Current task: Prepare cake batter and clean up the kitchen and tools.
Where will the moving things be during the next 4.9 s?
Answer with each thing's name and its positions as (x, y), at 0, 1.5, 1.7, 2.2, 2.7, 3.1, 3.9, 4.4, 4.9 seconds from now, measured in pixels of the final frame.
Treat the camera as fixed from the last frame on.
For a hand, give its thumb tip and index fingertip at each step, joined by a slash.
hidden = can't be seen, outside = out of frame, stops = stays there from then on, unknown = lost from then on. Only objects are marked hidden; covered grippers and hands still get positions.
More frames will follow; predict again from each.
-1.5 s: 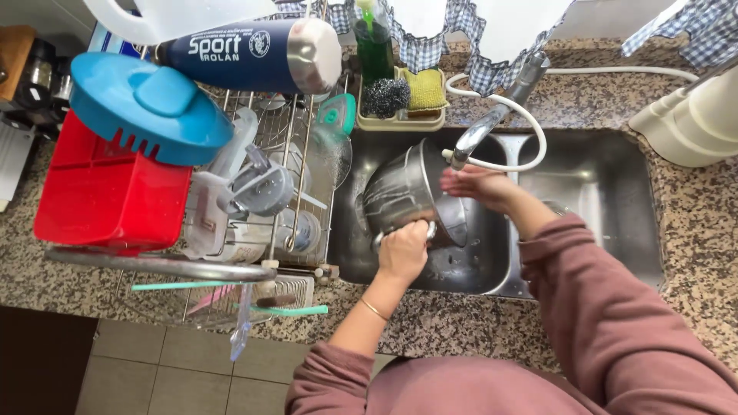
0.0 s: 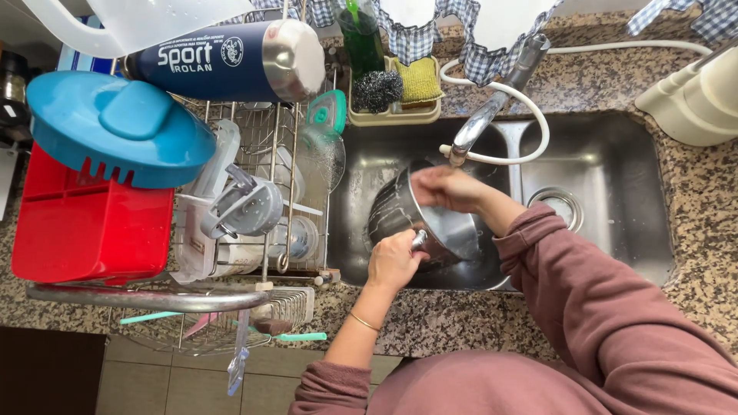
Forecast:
stainless steel mixing bowl with handle: (424, 212) (433, 216) (443, 203) (436, 196) (438, 194) (444, 195) (453, 202) (448, 206) (454, 202)
left hand: (427, 255)/(413, 244) (426, 218)/(402, 209) (426, 183)/(406, 155) (460, 162)/(453, 150) (462, 189)/(450, 165) (412, 167)/(405, 158) (432, 156)/(398, 154) (442, 161)/(435, 154) (459, 158)/(433, 125)
right hand: (427, 175)/(415, 178) (461, 227)/(453, 226) (463, 183)/(459, 191) (465, 151)/(454, 143) (475, 140)/(467, 141) (471, 147)/(468, 146) (492, 175)/(500, 177) (486, 176)/(491, 178) (477, 209)/(470, 194)

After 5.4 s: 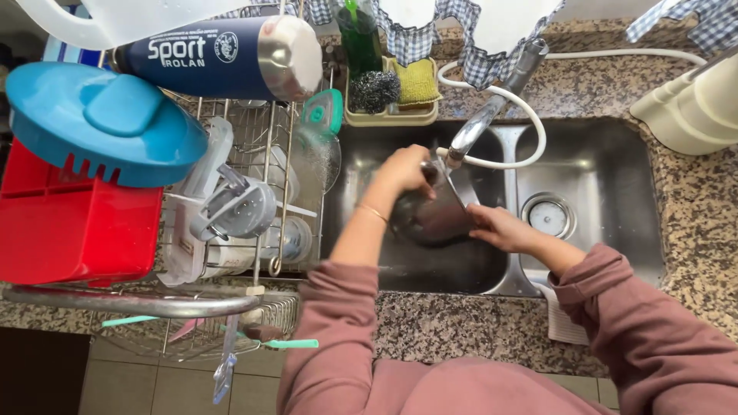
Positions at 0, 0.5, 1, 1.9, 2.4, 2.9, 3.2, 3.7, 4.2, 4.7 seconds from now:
stainless steel mixing bowl with handle: (434, 205) (432, 189) (436, 196) (435, 174) (420, 188) (428, 182) (424, 184) (416, 201) (409, 181) (439, 179)
left hand: (431, 196)/(426, 169) (444, 226)/(444, 230) (435, 203)/(402, 166) (407, 172)/(378, 145) (384, 187)/(398, 156) (378, 195)/(381, 160) (376, 193)/(379, 158) (377, 161)/(392, 141) (390, 207)/(345, 199) (398, 182)/(394, 161)
right hand: (469, 233)/(463, 218) (462, 160)/(452, 156) (443, 203)/(445, 180) (425, 237)/(416, 223) (437, 243)/(408, 221) (427, 262)/(404, 219) (444, 262)/(408, 226) (469, 228)/(461, 223) (430, 239)/(427, 237) (423, 239)/(405, 213)

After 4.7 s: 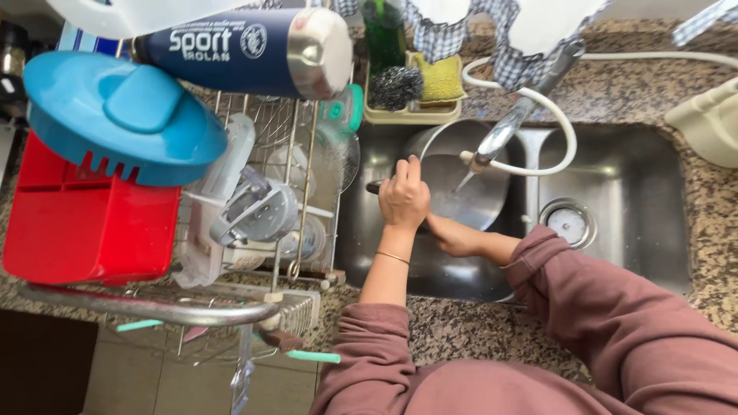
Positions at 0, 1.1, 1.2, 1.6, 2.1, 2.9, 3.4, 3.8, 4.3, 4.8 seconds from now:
stainless steel mixing bowl with handle: (454, 180) (458, 237) (459, 236) (463, 199) (473, 188) (417, 259) (410, 214) (412, 212) (427, 189) (420, 189)
left hand: (413, 180)/(410, 159) (417, 191)/(426, 178) (404, 187)/(423, 184) (369, 208)/(409, 211) (398, 262)/(387, 225) (407, 332)/(385, 351) (422, 267)/(424, 271) (441, 242)/(432, 241) (455, 209)/(457, 211) (443, 207)/(443, 211)
right hand: (435, 239)/(418, 212) (514, 254)/(517, 235) (502, 234)/(505, 221) (520, 143)/(511, 155) (555, 142)/(534, 147) (447, 197)/(445, 180) (452, 181)/(448, 185) (448, 165)/(442, 156) (465, 167)/(470, 160) (456, 188)/(459, 161)

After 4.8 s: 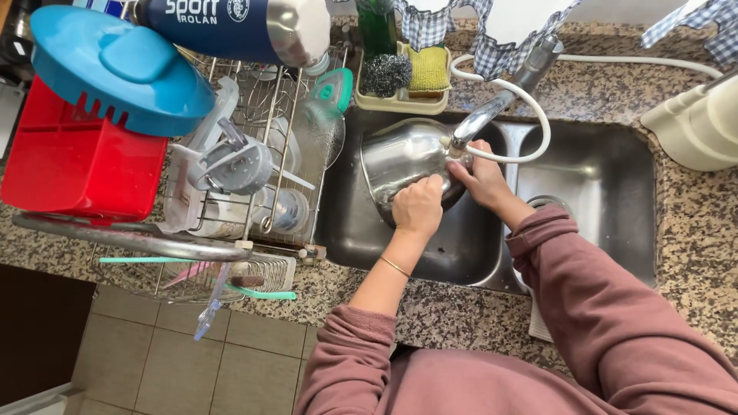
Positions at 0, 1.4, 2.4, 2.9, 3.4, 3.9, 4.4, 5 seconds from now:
stainless steel mixing bowl with handle: (413, 168) (421, 190) (445, 140) (338, 130) (228, 119) (115, 108) (133, 110) (132, 118)
left hand: (434, 187)/(433, 190) (432, 214)/(421, 205) (393, 290)/(345, 294) unknown
right hand: (448, 169)/(453, 144) (475, 219)/(474, 156) (568, 247)/(558, 175) (500, 170)/(484, 109) (130, 207)/(101, 133) (101, 194)/(60, 54) (124, 195)/(99, 47) (210, 51)/(219, 36)

